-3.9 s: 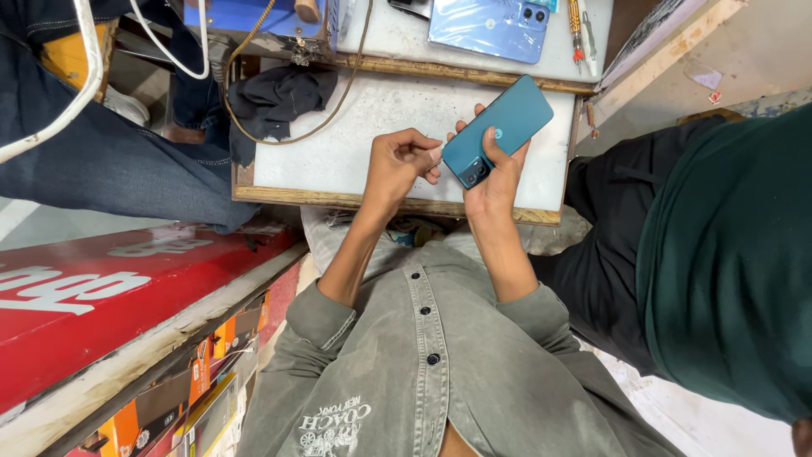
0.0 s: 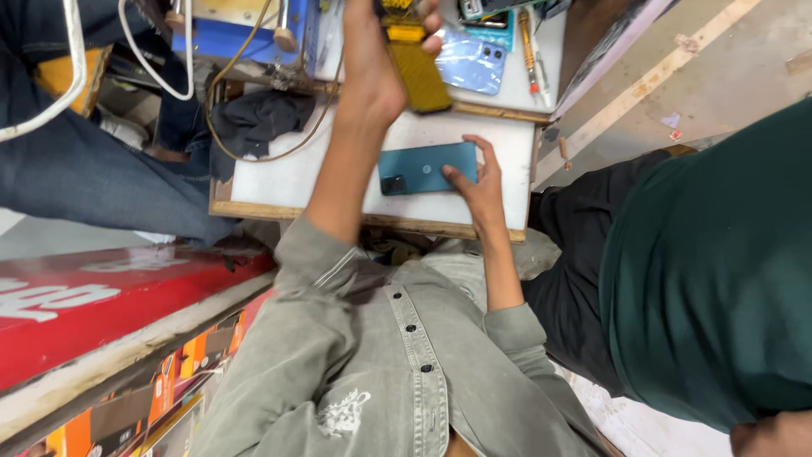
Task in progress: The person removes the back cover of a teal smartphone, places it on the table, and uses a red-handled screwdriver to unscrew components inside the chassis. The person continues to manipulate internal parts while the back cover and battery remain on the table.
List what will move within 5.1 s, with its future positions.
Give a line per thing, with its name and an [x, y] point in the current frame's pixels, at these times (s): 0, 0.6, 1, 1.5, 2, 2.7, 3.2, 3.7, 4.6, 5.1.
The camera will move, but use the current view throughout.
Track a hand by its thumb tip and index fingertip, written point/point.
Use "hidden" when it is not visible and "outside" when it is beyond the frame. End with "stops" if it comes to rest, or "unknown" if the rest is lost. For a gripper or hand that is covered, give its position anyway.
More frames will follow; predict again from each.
teal smartphone body: [428, 169] [452, 153] [449, 158] [450, 158] [451, 152] [448, 142] [440, 146] [424, 152] [411, 160] [414, 161]
teal phone back cover with dark inner side: [428, 169] [452, 153] [449, 158] [450, 158] [451, 152] [448, 142] [440, 146] [424, 152] [411, 160] [414, 161]
black and yellow ESD plastic sheet: [414, 53] [323, 144] [353, 158] [368, 165] [372, 128] [369, 109] [360, 135] [363, 132] [353, 101] [362, 82]
small metal prying blade: hidden [400, 197] [396, 201] [397, 200] [395, 180] [361, 168] stops
left hand: outside [344, 163]/[344, 165] [383, 187]/[383, 184] [393, 190]/[394, 187] [396, 184]/[383, 164] [355, 180]/[319, 142] [391, 166]/[389, 169] [394, 157]/[390, 165] [391, 131]/[390, 145] [399, 120]/[396, 127]
right hand: [438, 165]/[459, 128] [475, 129]/[465, 122] [471, 138]/[465, 129] [470, 138]/[468, 122] [450, 140]/[473, 122] [453, 127]/[472, 112] [437, 130]/[461, 112] [410, 134]/[445, 106] [391, 145]/[415, 116] [394, 147]/[417, 115]

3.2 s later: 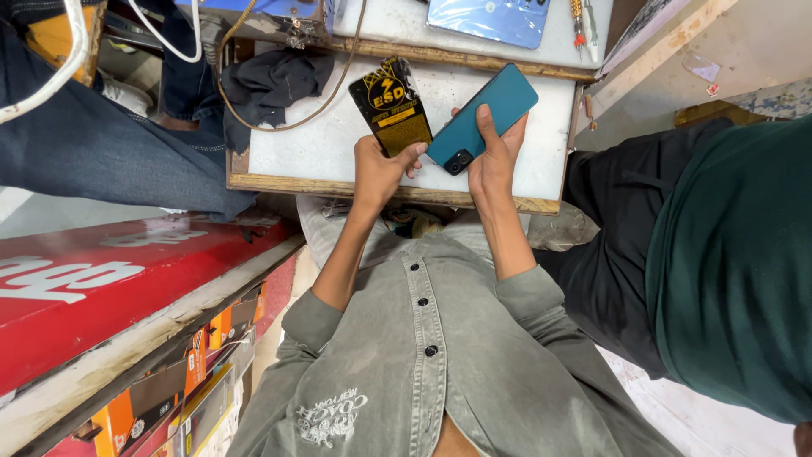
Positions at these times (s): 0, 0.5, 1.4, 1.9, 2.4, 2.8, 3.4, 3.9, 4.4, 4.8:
teal smartphone body: [482, 119] [464, 127] [450, 137] stops
teal phone back cover with dark inner side: [482, 119] [464, 127] [450, 137] stops
black and yellow ESD plastic sheet: [392, 108] [395, 104] [386, 70] [397, 47] [398, 49] [405, 47] [442, 29] [451, 24] [451, 29] [445, 40]
left hand: [427, 143]/[424, 146] [430, 132]/[425, 141] [428, 104]/[427, 119] [438, 91]/[434, 99] [440, 79]/[438, 92] [443, 74]/[441, 85] [448, 85]/[434, 79] [452, 87]/[438, 81] [448, 83]/[441, 69] [451, 83]/[452, 63]
right hand: [481, 102]/[506, 80] [451, 107]/[489, 74] [431, 120]/[455, 85] [434, 123]/[457, 84] [434, 120]/[457, 82] [432, 123]/[455, 84] [430, 130]/[454, 87] [428, 127]/[451, 86] [438, 117]/[449, 87] [439, 117]/[451, 89]

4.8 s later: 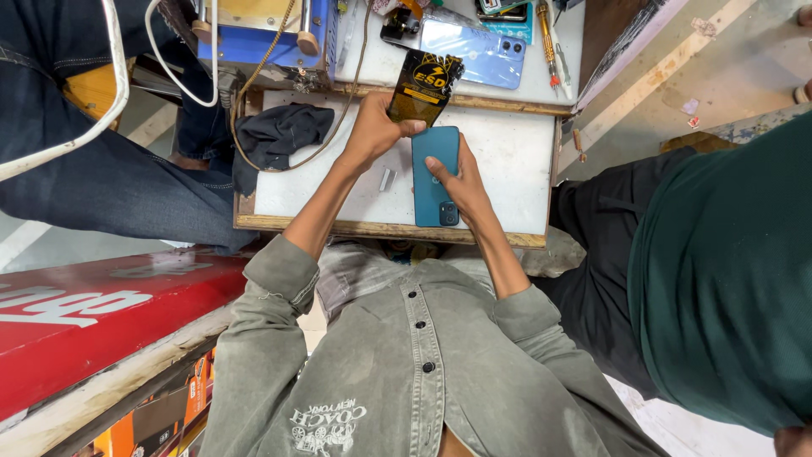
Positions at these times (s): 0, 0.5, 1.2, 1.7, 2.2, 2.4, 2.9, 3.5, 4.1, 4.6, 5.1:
teal smartphone body: [436, 176] [437, 176] [438, 178] [436, 181] [451, 176] [448, 180] [448, 170] [455, 173] [463, 177] [462, 181] [448, 157]
teal phone back cover with dark inner side: [436, 176] [437, 176] [438, 178] [436, 181] [451, 176] [448, 180] [446, 171] [455, 173] [461, 180] [460, 183] [448, 159]
black and yellow ESD plastic sheet: [425, 89] [428, 90] [449, 83] [475, 91] [432, 108] [430, 117] [399, 126] [393, 137] [440, 155] [433, 158] [391, 143]
left hand: [432, 125]/[431, 108] [434, 115]/[437, 98] [444, 117]/[444, 106] [464, 121]/[462, 104] [435, 132]/[439, 111] [431, 142]/[430, 122] [403, 169]/[402, 165] [409, 174]/[407, 173] [428, 173]/[429, 164] [424, 181]/[421, 170] [441, 183]/[438, 190]
right hand: [422, 154]/[433, 130] [422, 154]/[432, 132] [425, 157]/[435, 132] [420, 159]/[433, 126] [434, 172]/[430, 133] [428, 177]/[431, 151] [438, 183]/[435, 154] [466, 129]/[489, 140] [479, 135]/[495, 145] [486, 136]/[497, 147] [494, 130]/[496, 156]

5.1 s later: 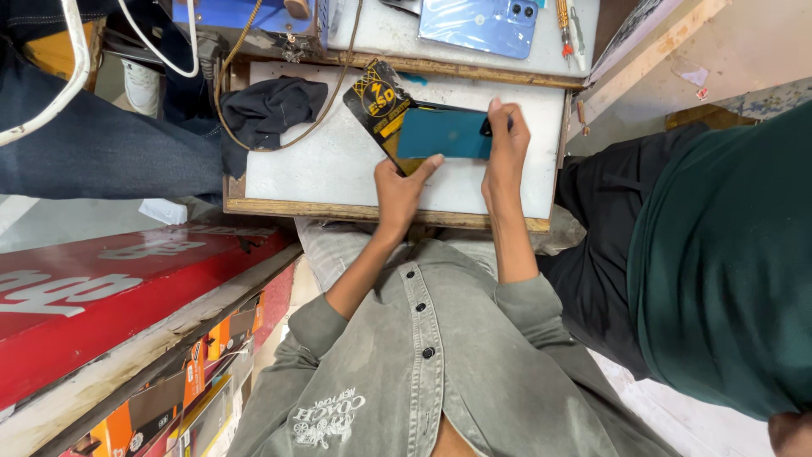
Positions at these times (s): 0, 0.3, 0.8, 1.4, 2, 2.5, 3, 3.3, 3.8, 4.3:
teal smartphone body: [447, 131] [442, 137] [446, 131] [467, 110] [481, 102] [482, 112] [446, 117] [448, 133] [454, 146] [457, 152]
teal phone back cover with dark inner side: [447, 133] [438, 144] [441, 129] [470, 110] [485, 105] [490, 119] [452, 123] [445, 151] [455, 178] [451, 184]
black and yellow ESD plastic sheet: [386, 114] [388, 90] [400, 82] [403, 129] [392, 135] [364, 163] [370, 120] stops
left hand: [439, 158]/[435, 165] [422, 138]/[420, 141] [419, 126]/[422, 136] [433, 164]/[426, 164] [438, 149]/[440, 147] [394, 161]/[393, 163] [444, 161]/[431, 117] [439, 165]/[431, 148] [440, 197]/[439, 181] [436, 210]/[437, 193]
right hand: [497, 103]/[497, 131] [470, 136]/[464, 109] [452, 114]/[459, 109] [497, 101]/[489, 108] [514, 106]/[502, 109] [478, 105]/[508, 99] [475, 121]/[473, 114] [488, 128]/[482, 83] [474, 144]/[435, 103] [480, 146]/[437, 108]

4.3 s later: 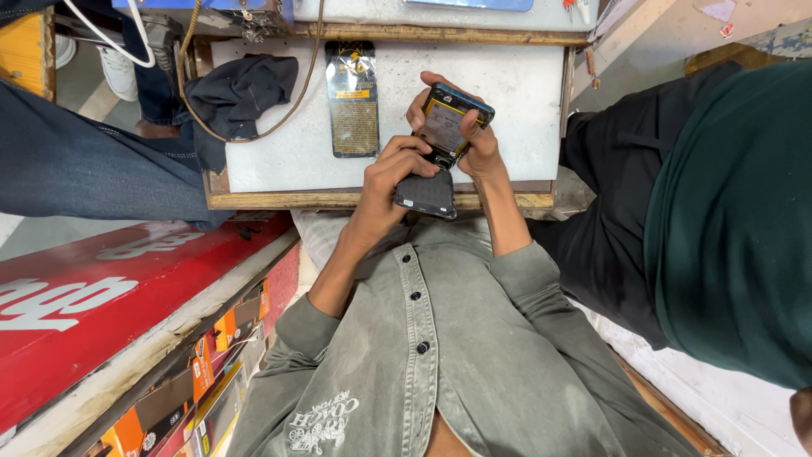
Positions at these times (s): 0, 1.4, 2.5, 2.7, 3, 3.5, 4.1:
teal smartphone body: [449, 126] [527, 88] [517, 120] [502, 118] [483, 114] [494, 126] [427, 123]
teal phone back cover with dark inner side: [426, 193] [404, 139] [419, 92] stops
black and yellow ESD plastic sheet: [353, 99] [353, 99] [333, 84] [327, 89] [320, 97] [319, 119] [319, 119]
small metal prying blade: hidden hidden [373, 141] [373, 141] [373, 141] [375, 137] [304, 138]
left hand: [431, 190]/[430, 173] [396, 149]/[396, 135] [344, 110]/[327, 97] [324, 118]/[315, 120] [336, 140]/[332, 138] [383, 140]/[367, 139] [375, 137]/[374, 116]
right hand: [474, 119]/[425, 77] [580, 61]/[573, 33] [551, 90]/[527, 70] [536, 88]/[502, 68] [514, 84]/[485, 63] [540, 82]/[516, 78] [434, 172]/[447, 126]

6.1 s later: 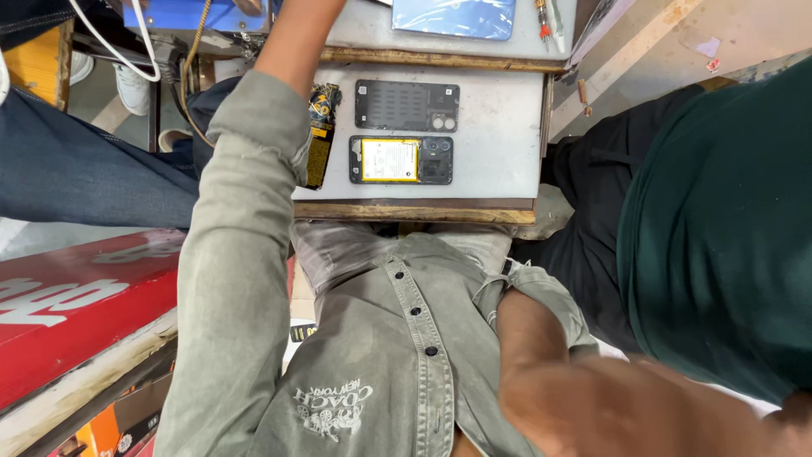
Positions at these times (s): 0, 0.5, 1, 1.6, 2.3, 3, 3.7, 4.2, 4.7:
red-handled screwdriver: hidden hidden [320, 57] [393, 124] [395, 125] hidden hidden [417, 129] [414, 132]
right hand: outside outside [441, 178]/[454, 141] [424, 195]/[449, 137] [445, 180]/[466, 132] outside/[616, 447] [529, 237]/[518, 244] [451, 144]/[456, 149] [441, 156]/[441, 144]

